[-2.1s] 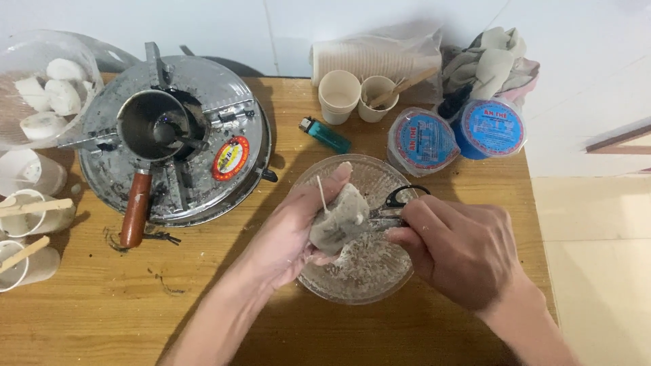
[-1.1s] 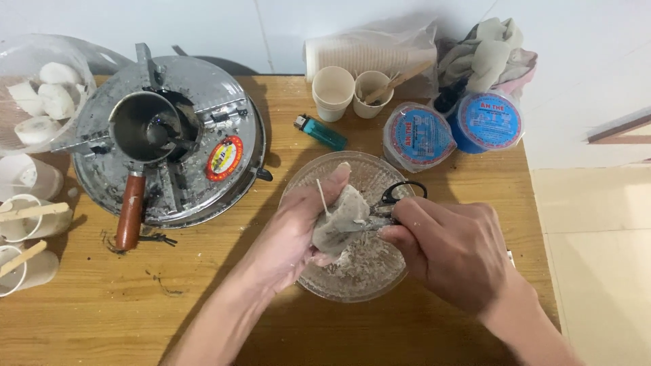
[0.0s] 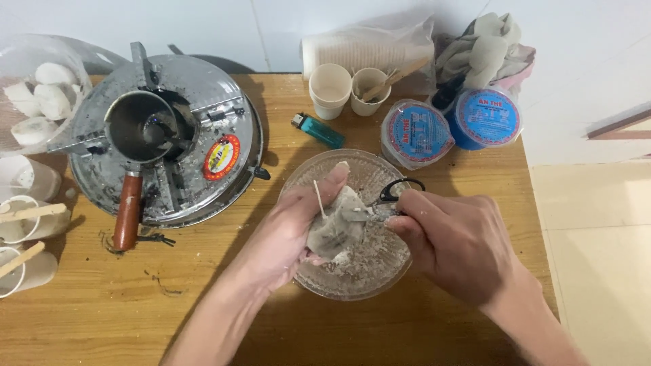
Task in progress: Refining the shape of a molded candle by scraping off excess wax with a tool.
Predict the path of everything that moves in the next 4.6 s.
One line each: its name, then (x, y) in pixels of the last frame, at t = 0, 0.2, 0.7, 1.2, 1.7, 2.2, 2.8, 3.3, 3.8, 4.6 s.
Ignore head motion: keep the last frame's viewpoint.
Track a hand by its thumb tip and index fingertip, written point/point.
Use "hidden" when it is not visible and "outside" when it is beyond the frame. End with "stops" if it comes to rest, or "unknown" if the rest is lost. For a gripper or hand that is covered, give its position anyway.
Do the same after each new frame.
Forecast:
flat metal scraping blade: (382, 213) (379, 209) (384, 219) (378, 210) (380, 224) (379, 208) (373, 221) (373, 223) (375, 213) (374, 211)
left hand: (343, 170)/(356, 228) (350, 169)/(342, 233) (337, 164)/(326, 224) (340, 170)/(348, 227) (347, 170)/(341, 233) (342, 177)/(354, 240) (339, 165)/(335, 220) (338, 166)/(340, 219) (338, 169)/(336, 219) (343, 168)/(342, 223)
right hand: (398, 222)/(414, 232) (395, 216)/(411, 225) (399, 228)/(413, 231) (390, 219)/(408, 227) (393, 232)/(403, 232) (395, 219)/(412, 225) (383, 230)/(405, 237) (385, 232)/(401, 235) (387, 222)/(408, 233) (387, 221)/(412, 234)

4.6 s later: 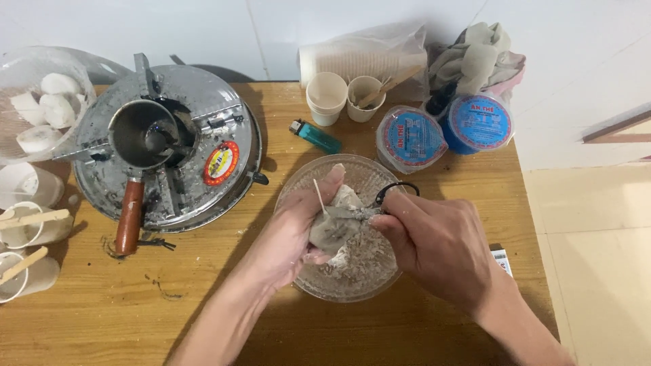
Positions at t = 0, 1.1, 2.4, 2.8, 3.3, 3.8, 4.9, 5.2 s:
grayish-white molded candle with wick: (335, 221) (332, 206) (330, 196) (332, 197) (333, 199) (337, 205) (335, 210) (341, 222)
flat metal scraping blade: (368, 212) (361, 215) (363, 222) (362, 215) (361, 210) (372, 220) (371, 225) (372, 239)
left hand: (338, 171)/(337, 224) (321, 157)/(331, 200) (297, 160)/(314, 214) (301, 166)/(310, 221) (294, 170)/(332, 239) (312, 167)/(315, 234) (310, 169)/(338, 219) (333, 176)/(333, 234)
right hand: (380, 222)/(405, 234) (365, 226)/(393, 236) (371, 231)/(394, 243) (370, 225)/(389, 235) (367, 220)/(391, 231) (380, 229)/(402, 231) (377, 236)/(399, 237) (377, 247)/(403, 239)

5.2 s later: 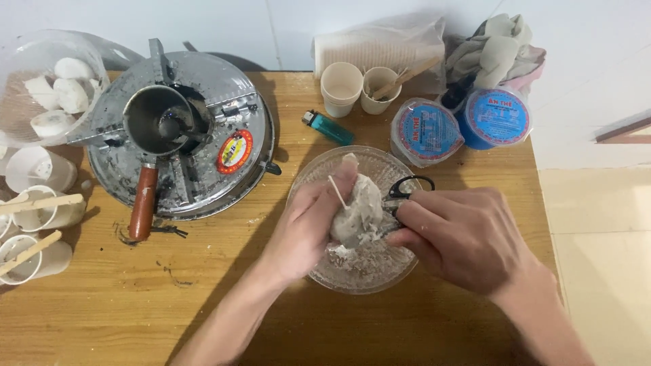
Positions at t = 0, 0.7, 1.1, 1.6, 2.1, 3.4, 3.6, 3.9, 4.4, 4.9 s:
grayish-white molded candle with wick: (356, 210) (355, 199) (343, 199) (349, 203) (336, 204) (352, 208) (349, 206) (340, 212) (338, 206) (352, 228)
flat metal scraping blade: (387, 230) (383, 204) (380, 215) (377, 214) (365, 217) (381, 218) (378, 213) (371, 219) (370, 218) (386, 244)
left hand: (350, 164)/(348, 223) (316, 170)/(363, 215) (316, 152)/(333, 204) (318, 151)/(352, 205) (288, 172)/(342, 190) (341, 155)/(332, 213) (316, 157)/(356, 204) (289, 183)/(348, 197) (293, 166)/(350, 199) (368, 179)/(349, 236)
right hand: (392, 238)/(418, 230) (387, 212)/(410, 230) (383, 225)/(411, 229) (374, 225)/(406, 231) (367, 225)/(387, 236) (384, 228)/(410, 228) (384, 224)/(403, 229) (376, 229)/(393, 243) (373, 229)/(391, 256) (389, 249)/(420, 243)

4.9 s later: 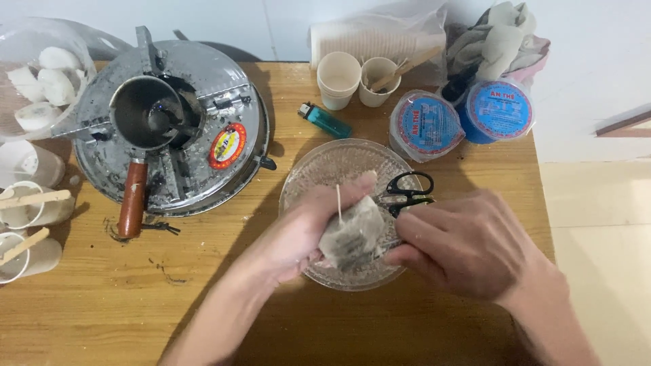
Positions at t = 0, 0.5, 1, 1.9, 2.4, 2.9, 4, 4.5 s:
grayish-white molded candle with wick: (352, 233) (348, 234) (355, 230) (354, 212) (350, 233) (362, 216) (365, 221) (358, 212)
flat metal scraping blade: (387, 248) (385, 249) (387, 239) (385, 208) (387, 241) (387, 220) (387, 218) (380, 239)
left hand: (369, 181)/(348, 241) (371, 180)/(342, 230) (374, 175)/(335, 240) (325, 157)/(346, 224) (367, 177)/(335, 246) (347, 162)/(349, 239) (344, 167)/(363, 242) (336, 158)/(349, 226)
right hand: (390, 253)/(422, 246) (393, 252)/(424, 247) (391, 249)/(422, 246) (387, 215)/(411, 248) (395, 246)/(420, 241) (389, 227)/(398, 232) (396, 226)/(410, 234) (390, 245)/(404, 258)

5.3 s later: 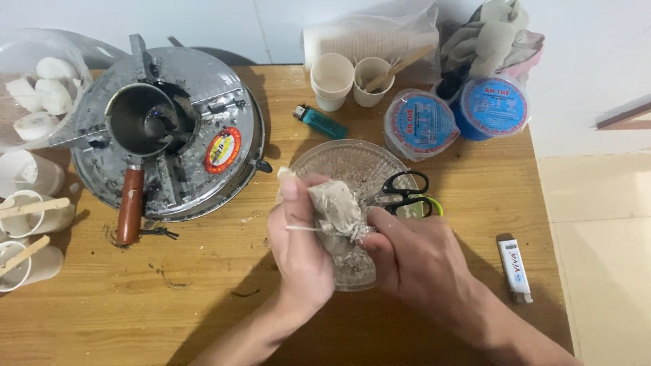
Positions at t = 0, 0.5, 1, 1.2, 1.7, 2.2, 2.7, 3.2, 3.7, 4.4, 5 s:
grayish-white molded candle with wick: (336, 215) (333, 215) (343, 200) (354, 217) (350, 227) (352, 211) (335, 233) (340, 245) (347, 228) (340, 208) (339, 210)
flat metal scraping blade: (362, 231) (361, 234) (369, 224) (387, 228) (385, 237) (377, 211) (383, 230) (377, 241) (378, 219) (373, 208) (372, 226)
black-handled scissors: (390, 195) (390, 195) (390, 195) (390, 195) (390, 195) (381, 198) (374, 204) (374, 203) (374, 194) stops
left hand: (287, 188)/(342, 199) (290, 216)/(329, 213) (319, 148)/(353, 216) (351, 158)/(362, 238) (363, 176)/(325, 246) (331, 159)/(334, 227) (358, 181)/(341, 232) (367, 195)/(316, 246) (346, 170)/(335, 250) (329, 153)/(348, 206) (337, 156)/(330, 221)
right hand: (368, 240)/(374, 246) (365, 238)/(373, 266) (373, 235)/(396, 241) (393, 240)/(419, 233) (389, 241)/(418, 234) (384, 221)/(407, 228) (390, 232)/(419, 232) (380, 248)/(409, 243) (380, 230)/(409, 242) (374, 216)/(403, 230) (374, 232)/(406, 232)

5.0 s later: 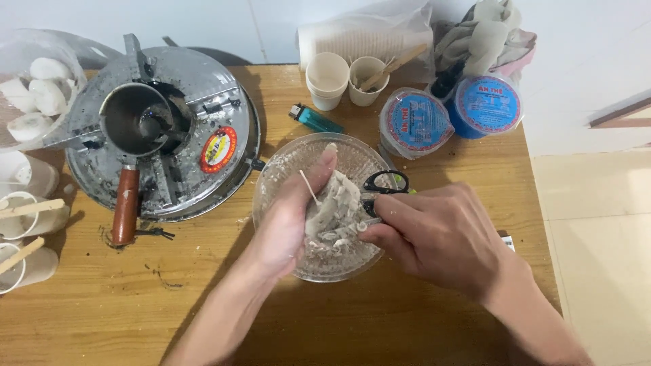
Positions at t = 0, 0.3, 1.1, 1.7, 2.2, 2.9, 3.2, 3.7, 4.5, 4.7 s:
grayish-white molded candle with wick: (333, 208) (329, 201) (326, 195) (276, 213) (284, 222) (282, 221) (279, 226) (272, 227) stops
flat metal scraping blade: (366, 225) (361, 227) (362, 201) (354, 200) (349, 201) (361, 185) stops
left hand: (331, 155)/(324, 219) (309, 151)/(310, 217) (305, 145)/(346, 195) (266, 169)/(281, 226) (287, 193)/(278, 237) (264, 194)/(263, 241) (258, 198)/(264, 237) (248, 199)/(272, 237) (244, 200)/(261, 236) (245, 202)/(255, 243)
right hand: (367, 231)/(400, 230) (363, 231)/(399, 233) (367, 211)/(399, 225) (363, 196)/(412, 215) (340, 205)/(413, 213) (388, 277)/(397, 271) (369, 299)/(382, 256) (375, 336)/(369, 276) (378, 292)/(378, 290) (392, 294)/(388, 286)

